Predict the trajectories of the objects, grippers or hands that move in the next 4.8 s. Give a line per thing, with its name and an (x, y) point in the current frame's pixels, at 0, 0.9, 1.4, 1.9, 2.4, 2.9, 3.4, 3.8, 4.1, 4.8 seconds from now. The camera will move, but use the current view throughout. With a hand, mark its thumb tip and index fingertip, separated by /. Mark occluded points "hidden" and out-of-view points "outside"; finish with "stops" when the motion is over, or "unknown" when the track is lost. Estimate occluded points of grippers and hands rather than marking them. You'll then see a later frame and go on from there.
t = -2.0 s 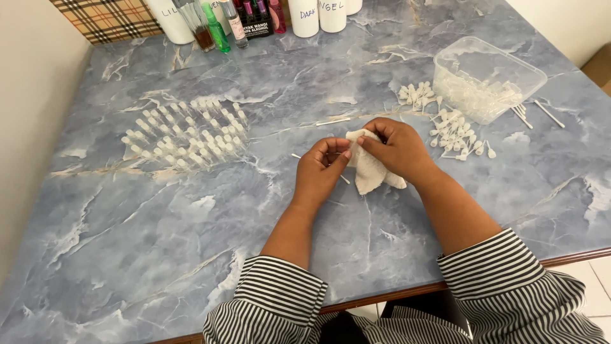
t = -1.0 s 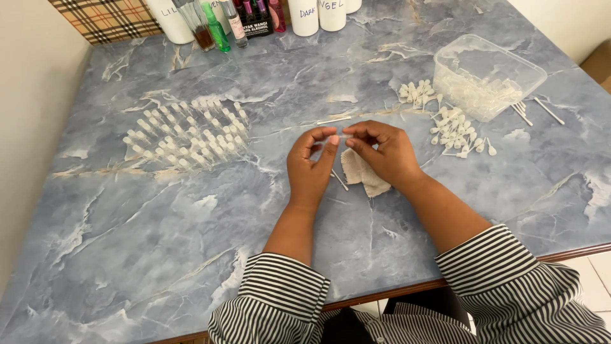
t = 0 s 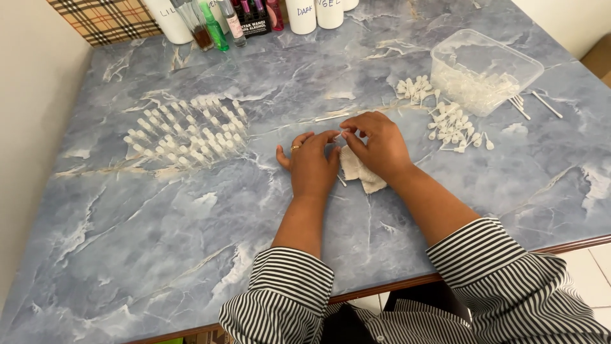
small clear vial with white top: (340, 136) (339, 135) (340, 130) (339, 130) (342, 126) (341, 131) (286, 129) (212, 162) stops
left hand: (338, 150)/(336, 137) (341, 140)/(341, 126) (342, 139)/(338, 118) (336, 135)/(330, 114) (344, 140)/(338, 125) (345, 139)/(340, 127) (284, 142)/(279, 123) (206, 181)/(202, 161) (205, 185)/(202, 167) (209, 186)/(204, 169)
right hand: (347, 132)/(343, 126) (345, 134)/(344, 127) (348, 133)/(344, 121) (352, 133)/(348, 124) (349, 129)/(347, 114) (342, 136)/(342, 125) (288, 133)/(289, 123) (223, 164)/(220, 158) stops

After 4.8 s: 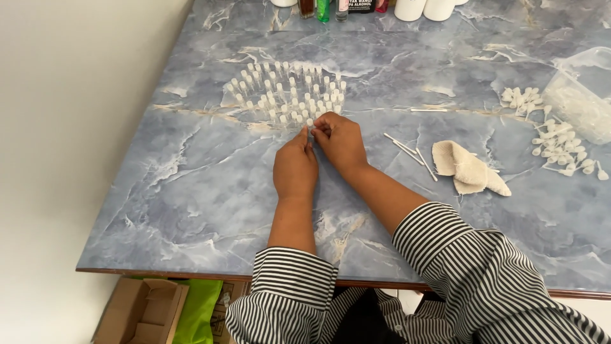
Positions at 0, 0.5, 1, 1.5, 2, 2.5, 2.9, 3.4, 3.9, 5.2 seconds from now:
left hand: (308, 148)/(305, 131) (310, 147)/(310, 137) (405, 133)/(408, 115) (470, 146)/(473, 134) (470, 146)/(472, 138) (569, 108)/(579, 94) (600, 100)/(598, 108) outside outside (467, 104)/(464, 85)
right hand: (314, 132)/(315, 126) (317, 132)/(319, 127) (411, 117)/(414, 111) (470, 140)/(466, 130) (472, 141)/(466, 136) outside/(609, 75) outside outside (605, 57)/outside (476, 101)/(475, 92)

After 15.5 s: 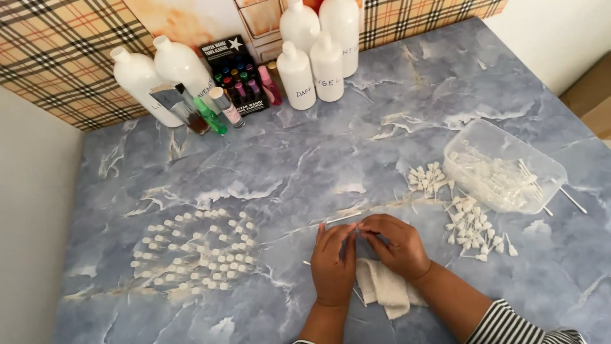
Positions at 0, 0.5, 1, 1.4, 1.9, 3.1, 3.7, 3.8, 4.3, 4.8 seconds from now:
small clear vial: (357, 229) (358, 236) (360, 245) (360, 240) (357, 243) (356, 241) (357, 241) stops
left hand: (350, 235)/(355, 227) (351, 244)/(355, 234) (355, 251)/(355, 238) (357, 249)/(354, 234) (354, 251)/(349, 234) (354, 250)/(350, 233) (354, 252)/(347, 233) (353, 253)/(345, 233) (353, 253)/(339, 235) (354, 256)/(330, 233)

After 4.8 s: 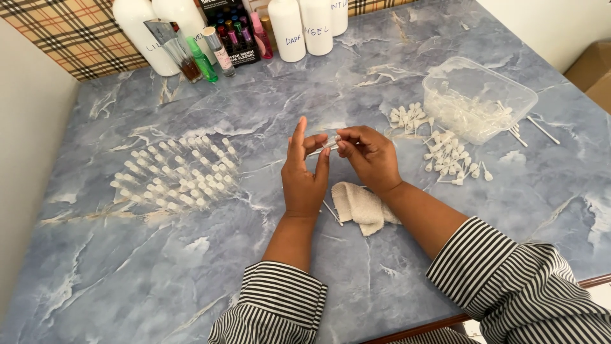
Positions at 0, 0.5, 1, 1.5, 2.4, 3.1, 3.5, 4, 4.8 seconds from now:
small cream cloth: (362, 207) (362, 207) (362, 207) (369, 197) (349, 180) stops
small clear vial: (332, 141) (331, 139) (320, 140) (328, 147) (335, 160) (332, 156) stops
left hand: (326, 150)/(302, 119) (332, 151)/(324, 128) (323, 146)/(314, 127) (332, 157)/(320, 137) (338, 167)/(330, 145) (332, 161)/(326, 145) (334, 161)/(329, 146) (330, 161)/(329, 143) (333, 161)/(323, 145)
right hand: (339, 141)/(338, 133) (338, 145)/(336, 134) (362, 150)/(362, 150) (358, 175)/(366, 175) (344, 158)/(347, 158) (344, 160)/(345, 158) (344, 157)/(347, 155) (347, 155)/(349, 153) (343, 159)/(341, 152)

